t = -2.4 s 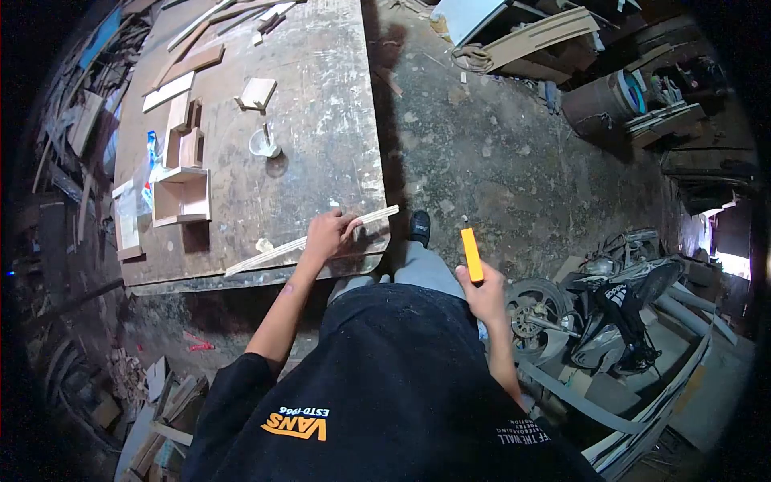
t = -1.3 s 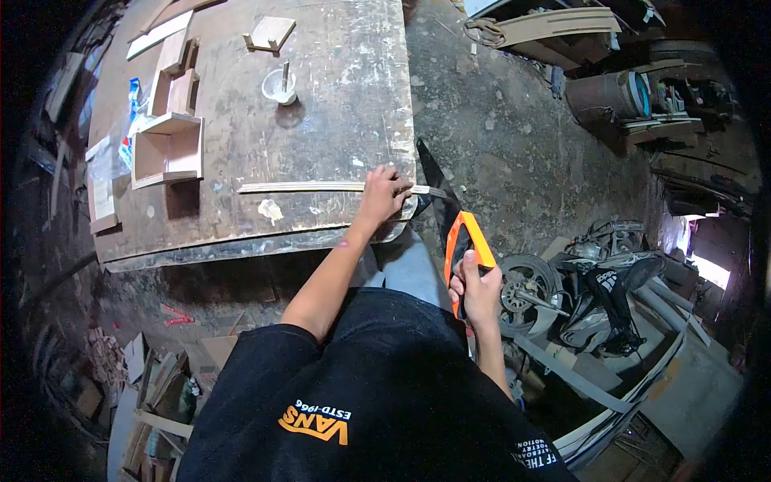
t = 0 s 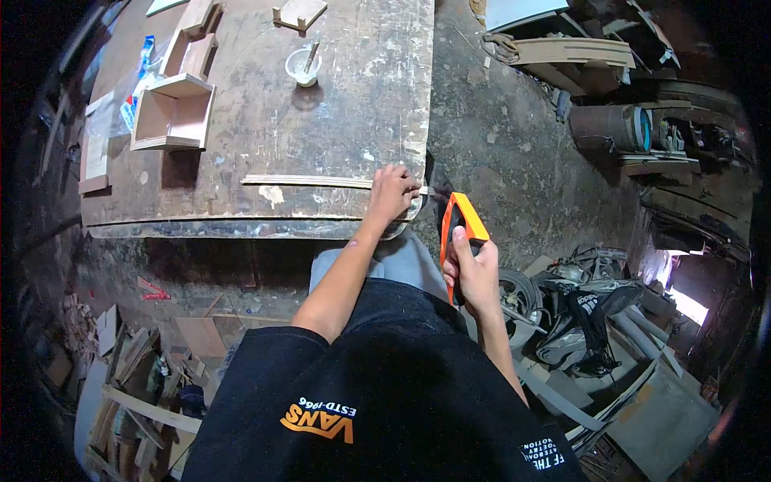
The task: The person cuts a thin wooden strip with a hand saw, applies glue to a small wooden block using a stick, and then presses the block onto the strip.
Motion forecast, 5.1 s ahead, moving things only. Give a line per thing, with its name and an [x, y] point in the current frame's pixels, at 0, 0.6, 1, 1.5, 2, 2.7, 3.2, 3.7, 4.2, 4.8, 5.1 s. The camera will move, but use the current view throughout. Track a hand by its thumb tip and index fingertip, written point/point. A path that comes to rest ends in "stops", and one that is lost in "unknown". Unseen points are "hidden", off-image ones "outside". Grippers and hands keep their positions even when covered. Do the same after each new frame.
hand saw with orange handle: [457, 213] [466, 206] [449, 207] [441, 204] [454, 205] [444, 226] [462, 221] [474, 206] [461, 191] [435, 236] [437, 258]
thin wooden strip: [337, 182] [338, 183] [332, 183] [331, 183] [335, 183] [352, 182] [350, 183] [347, 183] [340, 184] [351, 185] [360, 184]
right hand: [456, 226]/[454, 245] [482, 217]/[475, 243] [462, 219]/[457, 243] [449, 209]/[452, 240] [457, 217]/[455, 238] [426, 252]/[432, 269] [451, 248]/[451, 263] [473, 214]/[465, 238] [458, 194]/[454, 224] [409, 269]/[424, 291] [419, 284]/[425, 298]

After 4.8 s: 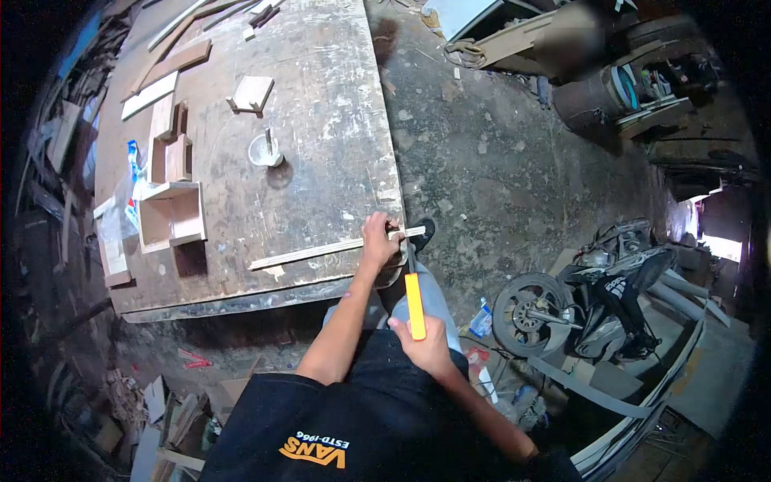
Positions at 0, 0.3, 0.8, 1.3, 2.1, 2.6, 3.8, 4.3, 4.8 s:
hand saw with orange handle: [412, 284] [424, 300] [439, 254] [423, 251] [398, 258] [418, 245] [412, 242] [412, 238] [409, 233]
right hand: [393, 320]/[412, 336] [410, 329]/[420, 340] [435, 266]/[436, 293] [416, 260]/[424, 286] [384, 272]/[397, 291] [413, 266]/[431, 281] [408, 255]/[424, 270] [409, 250]/[422, 265] [409, 242]/[420, 255]

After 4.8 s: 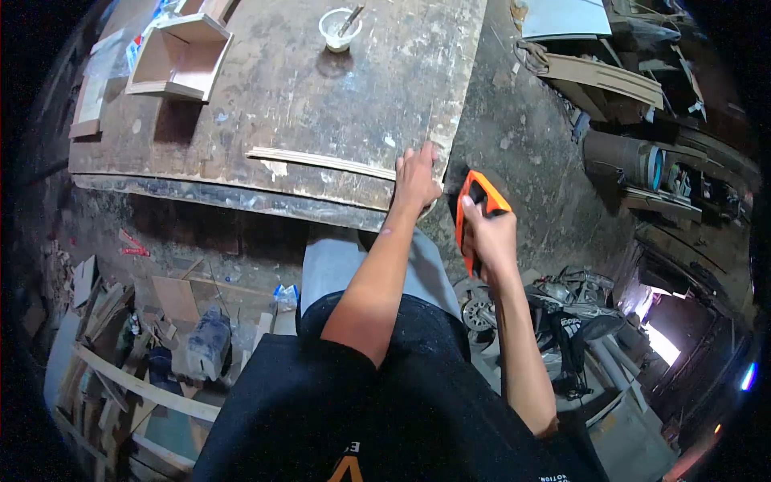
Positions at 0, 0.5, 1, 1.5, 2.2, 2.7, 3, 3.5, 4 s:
hand saw with orange handle: [472, 190] [470, 182] [475, 190] [477, 197] [489, 198] [482, 193] [485, 208] [478, 197] [471, 188]
left hand: [430, 185]/[432, 157] [431, 186]/[432, 158] [429, 184]/[432, 158] [430, 185]/[431, 158] [434, 189]/[434, 178] [434, 188]/[431, 182] stops
right hand: [466, 200]/[473, 218] [460, 188]/[467, 210] [464, 196]/[469, 218] [470, 204]/[472, 229] [498, 189]/[501, 218] [477, 193]/[471, 210] [486, 203]/[484, 234] [484, 175]/[489, 200] [480, 165]/[478, 188]

